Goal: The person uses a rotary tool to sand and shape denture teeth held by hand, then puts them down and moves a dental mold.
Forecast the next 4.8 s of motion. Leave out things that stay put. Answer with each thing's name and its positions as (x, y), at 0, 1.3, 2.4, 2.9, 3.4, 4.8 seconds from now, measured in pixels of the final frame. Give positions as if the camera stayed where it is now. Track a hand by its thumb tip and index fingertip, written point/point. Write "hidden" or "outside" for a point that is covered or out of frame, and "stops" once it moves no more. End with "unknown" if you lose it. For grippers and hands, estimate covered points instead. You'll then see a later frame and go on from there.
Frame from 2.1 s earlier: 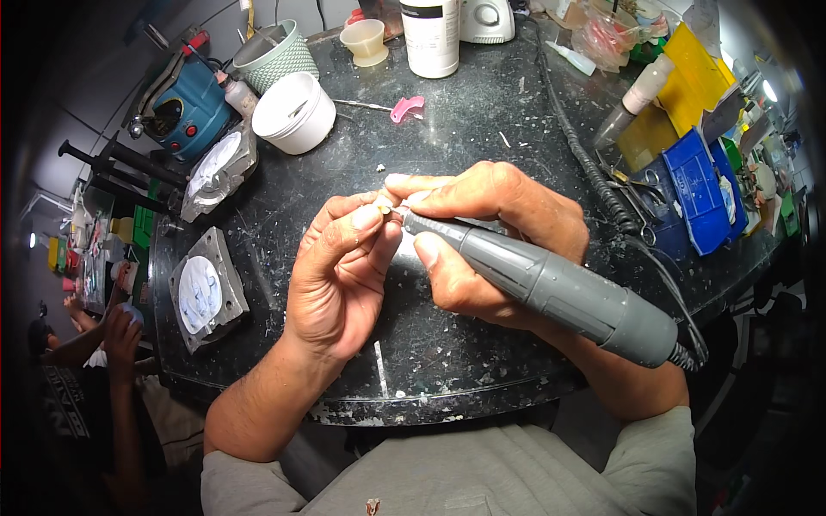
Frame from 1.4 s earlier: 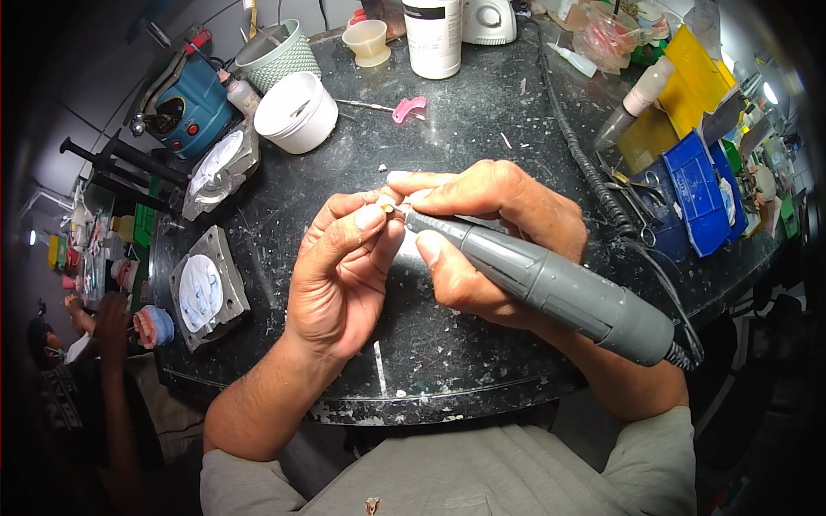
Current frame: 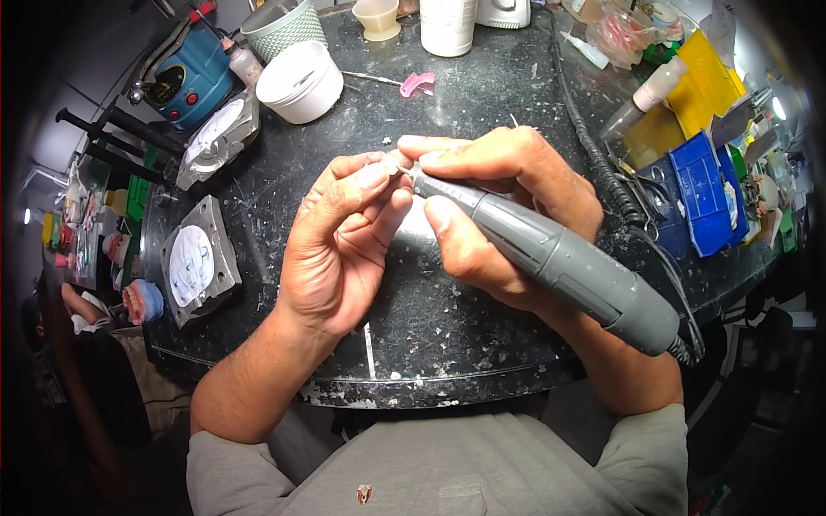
left hand: (358, 174)/(374, 153) (363, 176)/(377, 160) (367, 179)/(377, 162) (367, 178)/(378, 161) (368, 179)/(378, 166) (367, 174)/(386, 136)
right hand: (448, 202)/(439, 161) (424, 211)/(441, 165) (419, 221)/(439, 168) (419, 216)/(440, 162) (453, 201)/(436, 164) (441, 198)/(455, 161)

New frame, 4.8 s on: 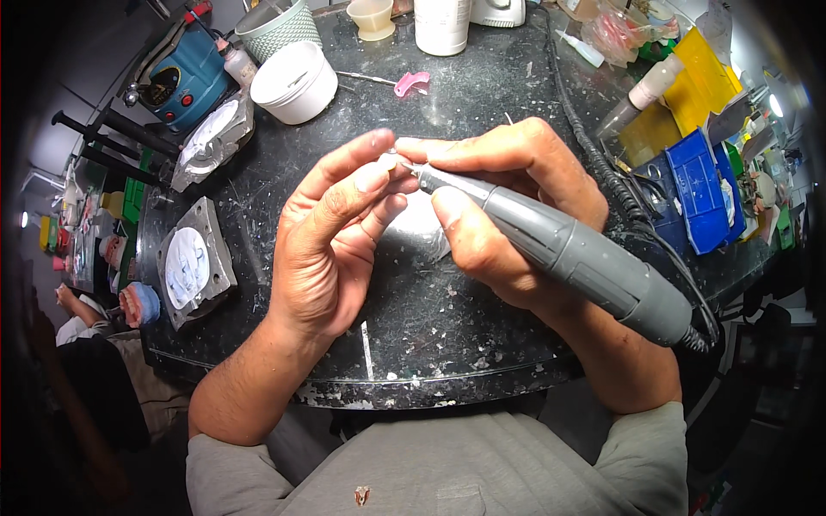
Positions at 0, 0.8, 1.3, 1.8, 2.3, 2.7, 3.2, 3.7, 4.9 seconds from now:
left hand: (360, 174)/(379, 135) (352, 179)/(371, 150) (352, 181)/(376, 154) (355, 179)/(377, 157) (351, 180)/(378, 157) (354, 177)/(381, 155) (356, 180)/(379, 158) (351, 178)/(379, 153) (349, 178)/(379, 151)
right hand: (435, 197)/(449, 159) (451, 196)/(447, 157) (450, 196)/(448, 156) (451, 201)/(446, 156) (454, 201)/(456, 157) (453, 201)/(447, 157) (451, 204)/(455, 159) (446, 204)/(455, 165) (432, 207)/(446, 170)

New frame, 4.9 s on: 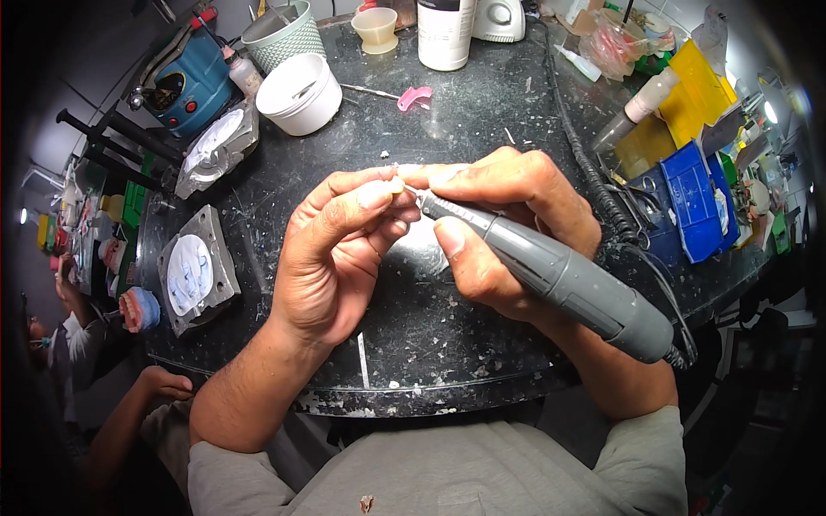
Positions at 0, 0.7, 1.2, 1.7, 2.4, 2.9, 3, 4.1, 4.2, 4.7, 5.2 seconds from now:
left hand: (358, 191)/(387, 165) (359, 192)/(384, 173) (359, 189)/(382, 171) (354, 191)/(379, 168) (359, 189)/(382, 167) (358, 180)/(382, 154) (365, 180)/(383, 156) (384, 195)/(391, 151) (380, 195)/(387, 151) (381, 197)/(388, 158) (380, 203)/(387, 164)
right hand: (439, 221)/(453, 186) (443, 221)/(455, 182) (442, 224)/(452, 183) (442, 227)/(452, 185) (443, 222)/(450, 177) (456, 219)/(462, 168) (451, 220)/(457, 170) (459, 222)/(464, 164) (460, 223)/(461, 169) unknown

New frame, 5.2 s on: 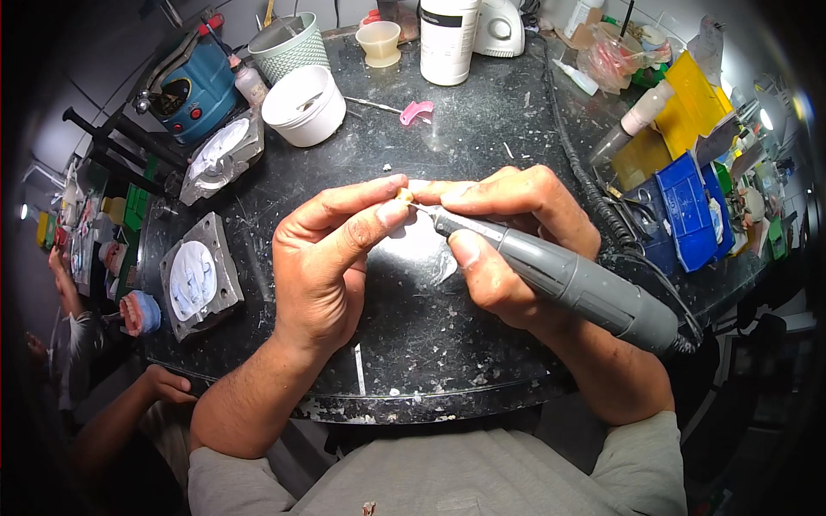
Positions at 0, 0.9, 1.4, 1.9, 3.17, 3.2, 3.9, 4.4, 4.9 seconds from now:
small ivory denture tooth: (404, 196) (406, 197) (407, 198) (406, 195) (403, 192) (403, 191) (405, 193) (402, 195) (410, 173)
left hand: (384, 216)/(391, 179) (382, 215)/(391, 180) (384, 219)/(393, 183) (383, 214)/(392, 181) (381, 209)/(389, 176) (380, 208)/(388, 176) (382, 210)/(390, 176) (378, 213)/(386, 177) (391, 187)/(401, 156)
right hand: (451, 236)/(457, 196) (454, 236)/(459, 197) (448, 235)/(456, 192) (459, 243)/(465, 199) (453, 239)/(456, 197) (455, 240)/(458, 198) (459, 241)/(463, 197) (452, 237)/(451, 196) (489, 226)/(492, 177)

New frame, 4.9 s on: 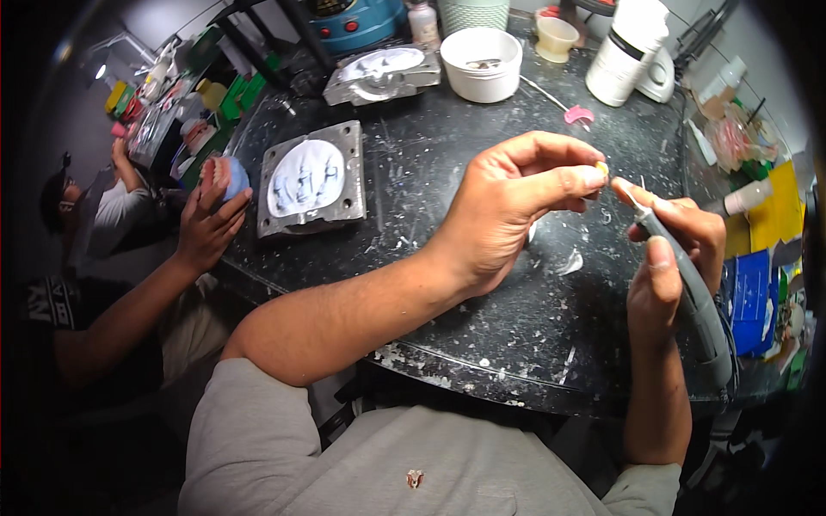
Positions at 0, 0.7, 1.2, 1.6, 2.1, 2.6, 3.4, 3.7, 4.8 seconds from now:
gray rotary tool: (694, 290) (691, 288) (681, 288) (679, 290) (677, 291) stops
left hand: (586, 173)/(594, 151) (597, 179)/(599, 167) stops
right hand: (651, 240)/(664, 202) (655, 237)/(661, 192) (644, 237)/(659, 197) (646, 237)/(660, 196) (647, 237)/(656, 196) (640, 237)/(656, 199) (640, 233)/(656, 196) (641, 234)/(651, 196) (634, 235)/(653, 201)

